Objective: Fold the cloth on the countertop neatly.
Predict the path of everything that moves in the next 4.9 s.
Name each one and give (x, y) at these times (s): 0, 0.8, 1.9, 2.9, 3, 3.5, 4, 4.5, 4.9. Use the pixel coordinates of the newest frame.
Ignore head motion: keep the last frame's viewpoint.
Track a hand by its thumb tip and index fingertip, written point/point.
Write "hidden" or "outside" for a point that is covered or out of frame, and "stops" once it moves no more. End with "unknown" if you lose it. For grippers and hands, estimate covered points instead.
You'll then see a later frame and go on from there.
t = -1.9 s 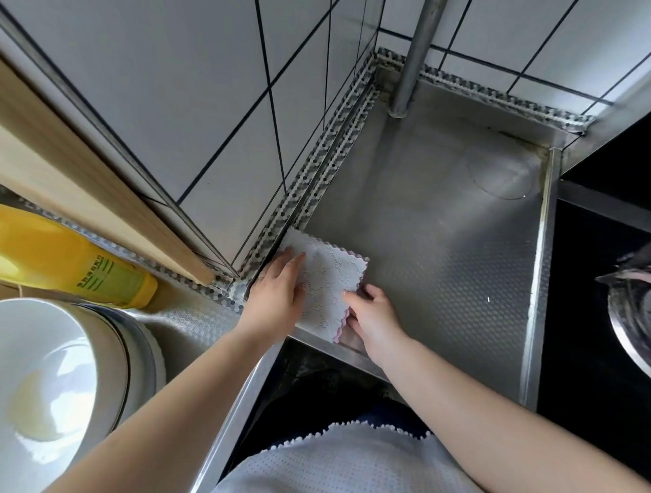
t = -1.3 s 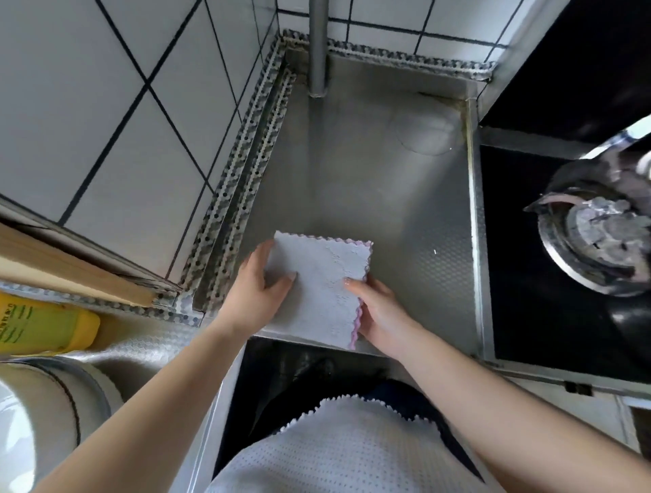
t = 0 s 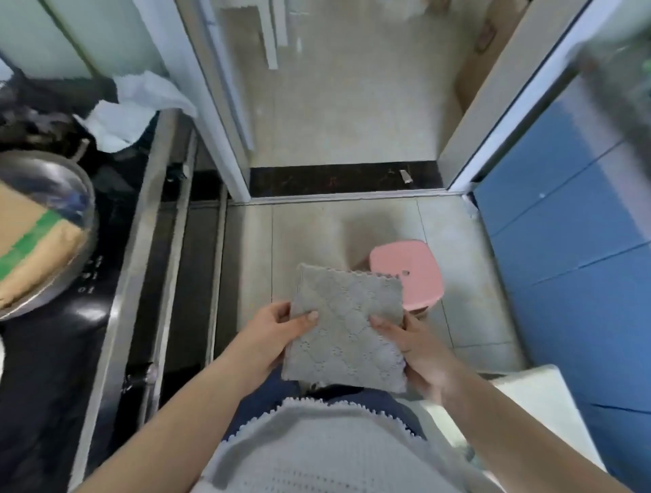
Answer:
stack of folded gray cloths: (346, 327) (390, 158) (546, 70) outside outside outside outside stops
left hand: (320, 315)/(321, 307) (385, 138)/(387, 146) (543, 57)/(546, 63) outside outside outside outside outside outside
right hand: (366, 318)/(360, 305) (404, 171)/(401, 175) (556, 84)/(554, 92) outside outside outside outside outside outside

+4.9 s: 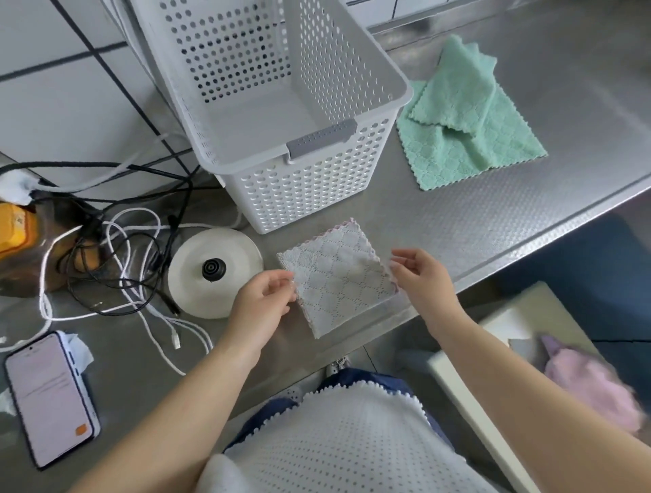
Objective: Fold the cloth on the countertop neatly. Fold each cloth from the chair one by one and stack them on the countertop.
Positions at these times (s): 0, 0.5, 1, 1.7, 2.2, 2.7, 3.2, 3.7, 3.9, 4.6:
green cloth with pink reverse: (595, 384) (595, 384) (595, 384) (595, 384) (595, 384) (592, 392) (601, 411) (648, 471) outside outside
left hand: (290, 283)/(296, 272) (344, 398)/(355, 397) (421, 484)/(434, 486) outside (554, 424)/(556, 416) (555, 397)/(558, 396) (570, 415)/(574, 412) outside outside outside
right hand: (392, 260)/(391, 248) (424, 434)/(429, 424) outside outside (585, 464)/(580, 447) (559, 417)/(570, 408) (597, 447)/(599, 440) outside outside outside

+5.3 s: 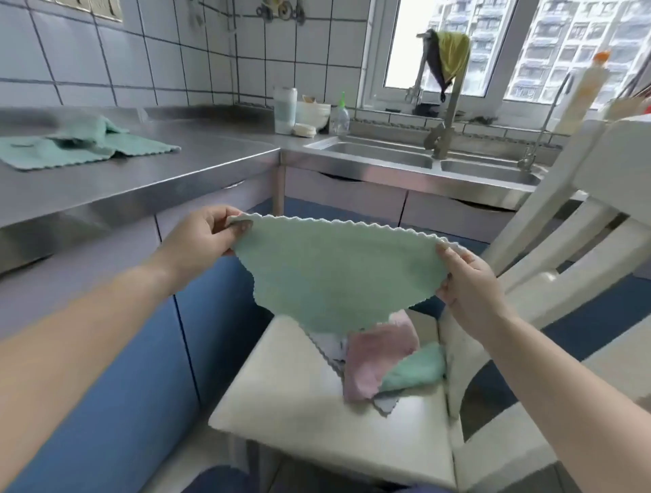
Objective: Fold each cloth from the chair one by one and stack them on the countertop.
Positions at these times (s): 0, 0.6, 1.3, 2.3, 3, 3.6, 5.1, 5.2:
green cloth with pink reverse: (336, 269) (301, 423) (305, 398) (302, 395) (301, 398) (293, 425) (302, 397) (301, 397)
left hand: (247, 222)/(256, 225) (223, 419)/(221, 430) (249, 355)/(240, 367) (299, 396)/(295, 367) (299, 471)/(293, 441) (245, 446)/(278, 422) (278, 393)/(278, 361) (276, 397)/(279, 366)
right hand: (437, 243)/(423, 244) (376, 418)/(371, 433) (367, 366)/(369, 380) (306, 406)/(304, 393) (321, 414)/(316, 405) (329, 443)/(307, 427) (331, 393)/(330, 402) (331, 391)/(329, 389)

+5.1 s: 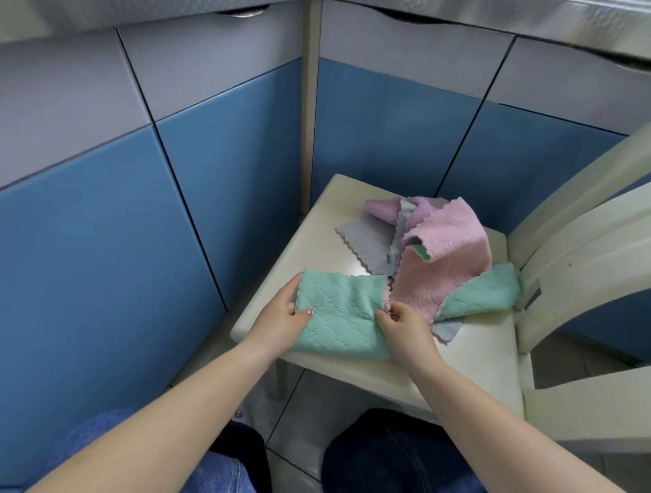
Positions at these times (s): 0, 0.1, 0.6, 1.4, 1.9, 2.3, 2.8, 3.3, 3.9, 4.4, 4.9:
green cloth with pink reverse: (343, 314) (341, 314) (338, 314) (338, 316) (339, 316) (332, 314) (330, 320) (251, 267) hidden outside outside
left hand: (312, 308)/(314, 270) (311, 311)/(313, 276) (310, 317)/(316, 288) (295, 298)/(299, 282) (329, 308)/(327, 272) (309, 304)/(299, 269) (302, 307)/(296, 283) (196, 256)/(200, 224) unknown
right hand: (377, 311)/(375, 321) (377, 309)/(373, 306) (365, 296)/(374, 297) (382, 297)/(389, 300) (345, 316)/(349, 283) (353, 315)/(365, 280) (365, 327)/(364, 313) (296, 263)/(287, 245) unknown

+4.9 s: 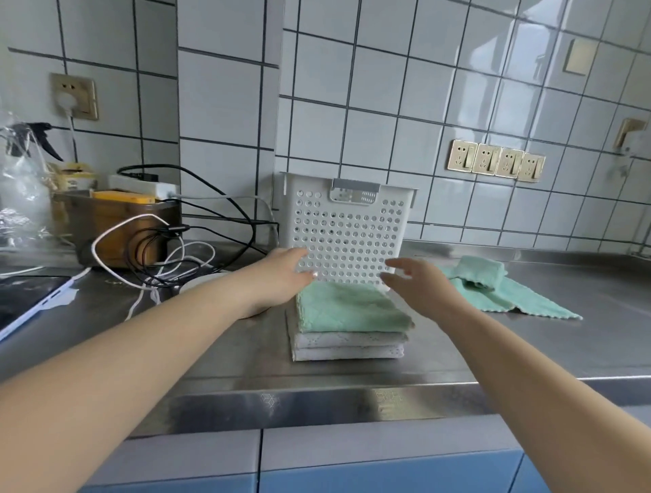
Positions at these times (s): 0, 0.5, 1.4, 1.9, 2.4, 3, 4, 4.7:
left hand: (317, 268)/(309, 244) (337, 314)/(321, 283) outside outside outside outside outside outside
right hand: (380, 270)/(383, 256) (342, 304)/(355, 288) outside unknown

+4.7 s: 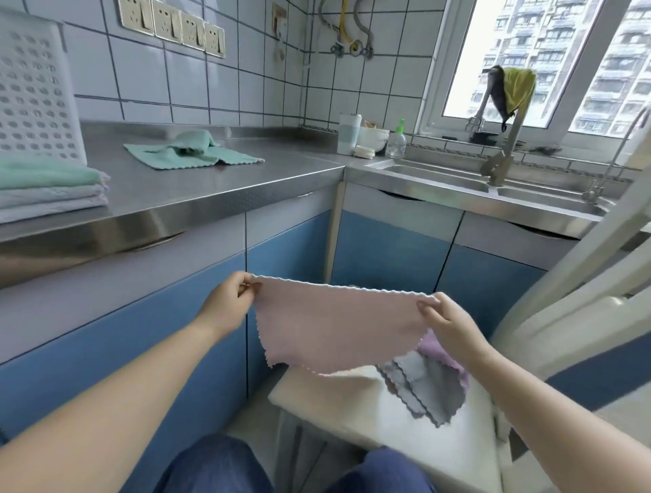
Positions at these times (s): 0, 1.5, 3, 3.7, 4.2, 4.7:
pink cloth with green reverse: (338, 325) (354, 282) (350, 391) (348, 387) (344, 385) (341, 385)
left hand: (255, 283)/(261, 287) (279, 231)/(282, 239) (298, 342)/(293, 352) (344, 377)/(348, 360) (331, 380)/(323, 361) (337, 444)/(337, 420)
right hand: (420, 299)/(425, 316) (425, 248)/(423, 251) (414, 382)/(417, 392) (350, 384)/(351, 372) (361, 395)/(366, 382) (370, 414)/(364, 400)

